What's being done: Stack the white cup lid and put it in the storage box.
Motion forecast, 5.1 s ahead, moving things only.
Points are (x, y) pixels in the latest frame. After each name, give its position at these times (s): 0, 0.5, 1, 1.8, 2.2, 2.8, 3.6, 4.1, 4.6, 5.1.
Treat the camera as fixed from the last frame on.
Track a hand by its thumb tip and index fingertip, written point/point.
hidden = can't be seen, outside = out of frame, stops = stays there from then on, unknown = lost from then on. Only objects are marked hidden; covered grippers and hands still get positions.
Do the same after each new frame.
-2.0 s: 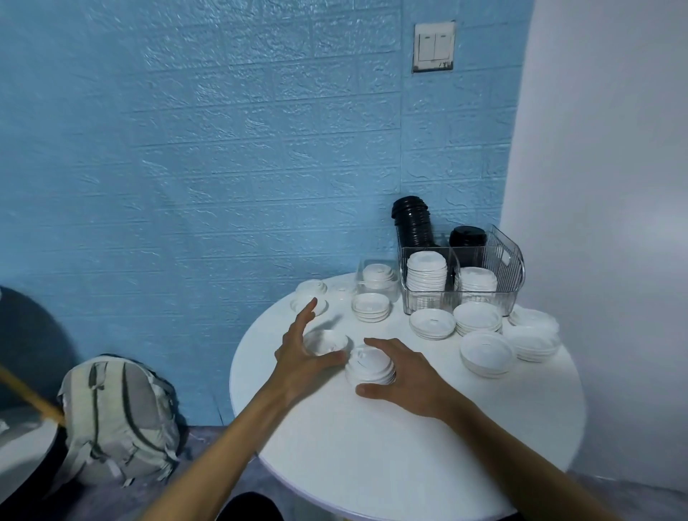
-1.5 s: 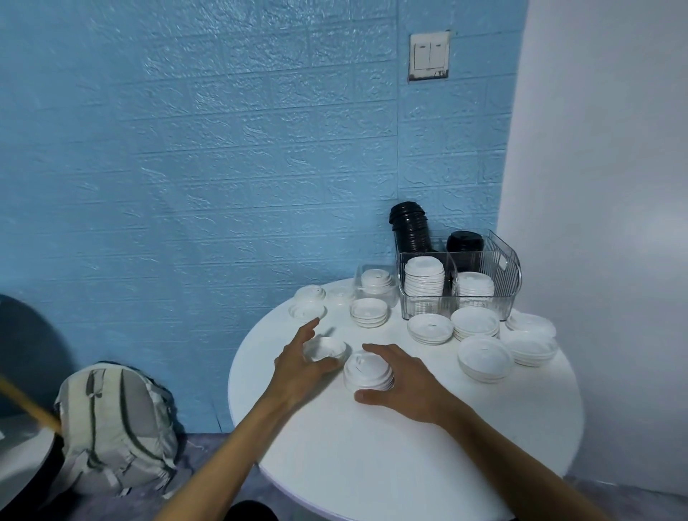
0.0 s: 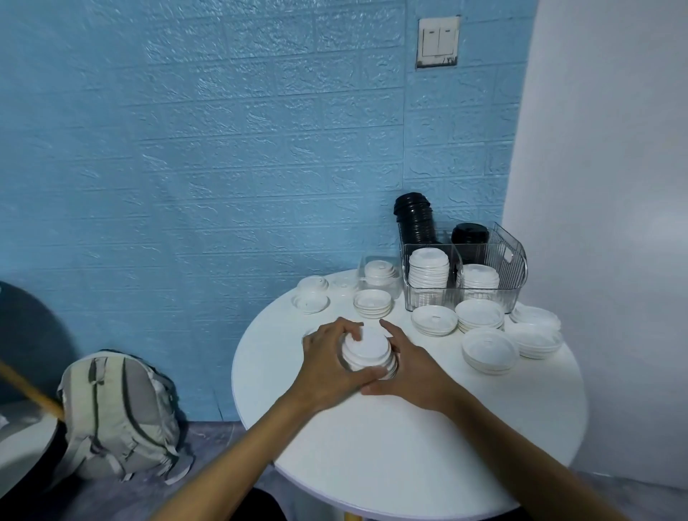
few nested white cup lids: (325, 339) (325, 339) (325, 339) (330, 334) (323, 332) (332, 334) (365, 351) hidden hidden hidden
short pile of white cup lids: (489, 350) (489, 350) (489, 350) (489, 350) (489, 350) (489, 350) (489, 350) (489, 350) (484, 343) (453, 340)
left hand: (387, 370)/(360, 341) (385, 367)/(381, 356) (382, 378)/(379, 359) (347, 343)/(337, 320) (355, 351)/(325, 302) (353, 334)/(324, 314) (372, 364)/(367, 350) stops
right hand: (361, 396)/(377, 321) (362, 392)/(362, 352) (361, 393)/(365, 344) (359, 386)/(366, 340) (361, 387)/(368, 340) (357, 391)/(364, 341) (355, 392)/(369, 333) (364, 390)/(376, 331) (458, 348)/(498, 316) (431, 342)/(466, 313)

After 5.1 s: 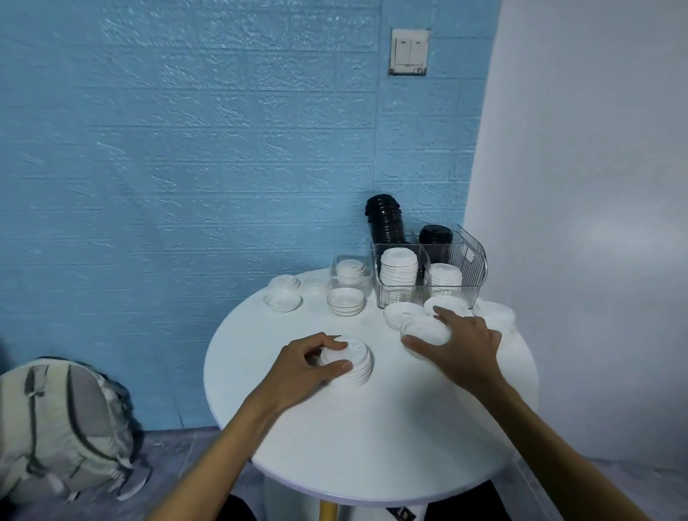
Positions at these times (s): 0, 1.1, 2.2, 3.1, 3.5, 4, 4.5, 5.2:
short pile of white cup lids: (426, 333) (410, 347) (410, 347) (410, 347) (406, 343) (399, 360) (388, 362) (388, 362)
white cup lid: hidden (367, 305) (346, 351) hidden hidden hidden hidden hidden
white cup lid: hidden hidden hidden hidden hidden hidden (407, 351) (355, 343)
left hand: (351, 364)/(346, 348) (352, 369)/(336, 329) (347, 373)/(343, 335) stops
right hand: (404, 337)/(435, 309) (352, 323)/(369, 298) (355, 370)/(353, 342) (383, 340)/(388, 318) (387, 360)/(409, 324) (397, 354)/(407, 333) (414, 332)/(417, 332) (362, 356)/(358, 339)

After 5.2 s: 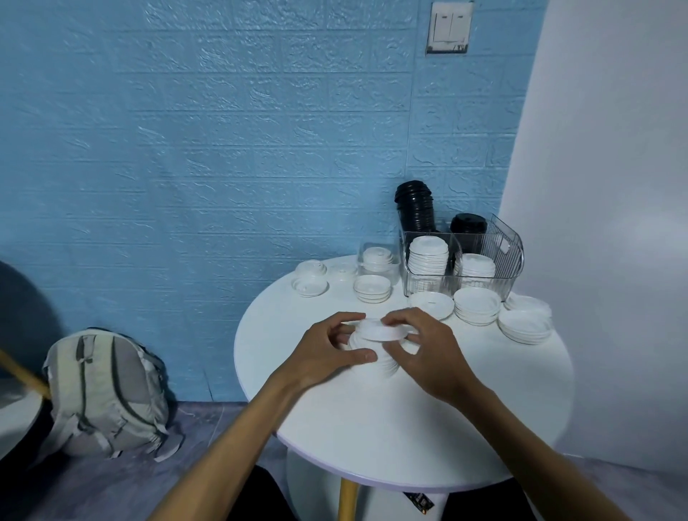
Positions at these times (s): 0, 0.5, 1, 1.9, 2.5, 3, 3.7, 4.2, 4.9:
short pile of white cup lids: (414, 344) (414, 344) (425, 343) (445, 345) (445, 345) (445, 345) (445, 345) (432, 343) (373, 328)
white cup lid: hidden hidden hidden (436, 322) (390, 322) (372, 336) hidden hidden hidden
right hand: (388, 343)/(385, 326) (380, 358)/(377, 343) (397, 348)/(406, 321) (418, 339)/(427, 307) (372, 345)/(398, 319) (361, 351)/(370, 332) (377, 343)/(371, 332) (413, 361)/(418, 324) (372, 345)/(375, 318)

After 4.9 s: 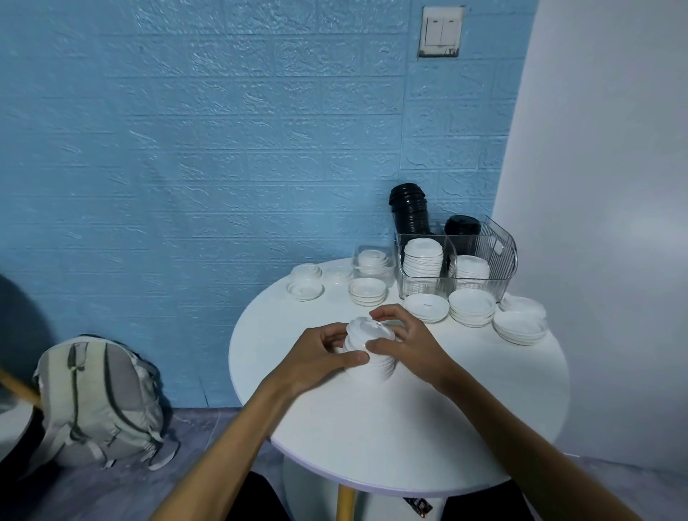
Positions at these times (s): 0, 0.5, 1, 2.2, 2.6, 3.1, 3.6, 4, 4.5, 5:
short pile of white cup lids: (519, 328) (519, 328) (519, 328) (519, 328) (519, 328) (524, 326) (513, 337) (468, 343) (454, 339) (433, 355)
left hand: (365, 357)/(365, 330) (358, 344)/(357, 326) (342, 332)/(348, 332) (368, 347)/(358, 332) stops
right hand: (368, 348)/(371, 321) (370, 347)/(368, 323) (366, 350)/(366, 328) (366, 360)/(369, 327) (481, 323)/(494, 294) (497, 338)/(510, 328) (489, 350)/(501, 339) (450, 355)/(462, 337) (426, 354)/(451, 313) (397, 340)/(405, 273)

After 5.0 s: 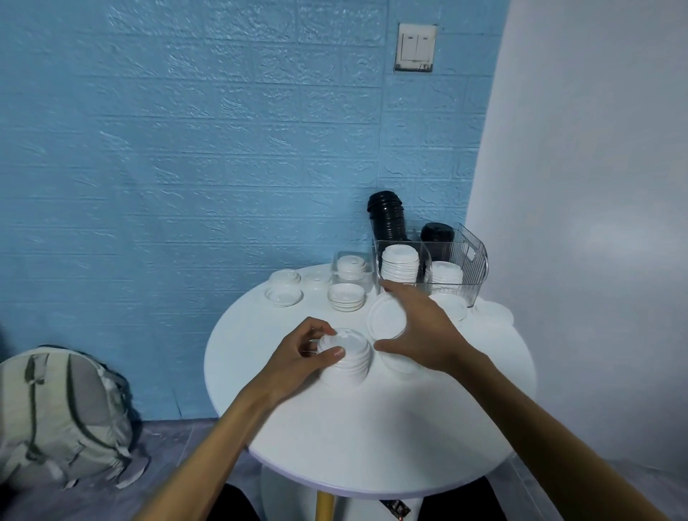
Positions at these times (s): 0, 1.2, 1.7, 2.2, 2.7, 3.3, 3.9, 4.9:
short pile of white cup lids: (400, 361) (400, 361) (400, 361) (400, 361) (400, 361) (390, 324) (356, 313) (344, 333)
white cup lid: (387, 319) (340, 341) (342, 341) hidden hidden hidden hidden hidden
left hand: (343, 352)/(335, 337) (343, 367)/(332, 322) (345, 363)/(334, 337) (345, 363)/(332, 340) (346, 360)/(334, 337) (345, 360)/(333, 336) (345, 359)/(333, 337) (342, 350)/(336, 328)
right hand: (375, 345)/(383, 280) (330, 331)/(323, 327) (326, 341)/(326, 331) (323, 341)/(323, 326) (376, 343)/(387, 312) (375, 342)/(378, 301) (352, 299)/(362, 310) (347, 322)/(333, 323)

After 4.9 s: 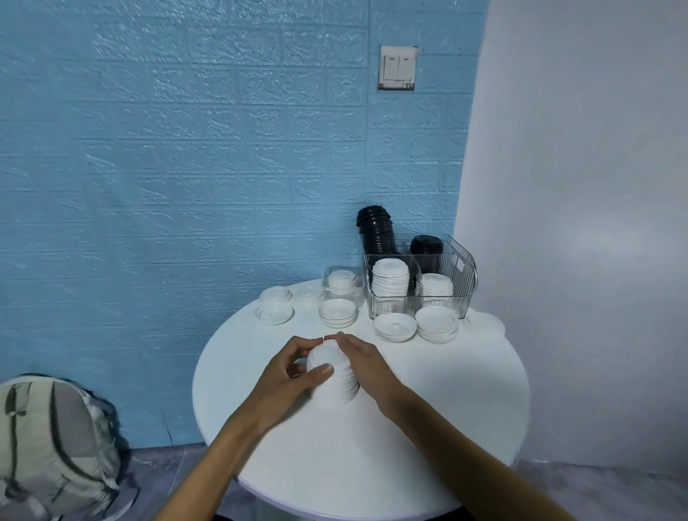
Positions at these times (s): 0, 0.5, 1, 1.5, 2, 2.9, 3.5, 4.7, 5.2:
white cup lid: (486, 323) (486, 323) (486, 323) (483, 321) (491, 315) (332, 357) (330, 355) hidden hidden
left hand: (332, 369)/(326, 346) (326, 367)/(323, 348) (342, 377)/(333, 343) (340, 374)/(331, 341) (338, 375)/(332, 344) (336, 379)/(327, 343) (334, 378)/(326, 343) (297, 316)/(287, 313) (294, 311)/(282, 296)
right hand: (337, 339)/(324, 341) (334, 345)/(323, 348) (429, 310)/(419, 316) (467, 332)/(487, 308) (473, 317)/(493, 308) (327, 362)/(317, 346) (333, 370)/(319, 353) (320, 379)/(315, 347) (322, 373)/(315, 349)

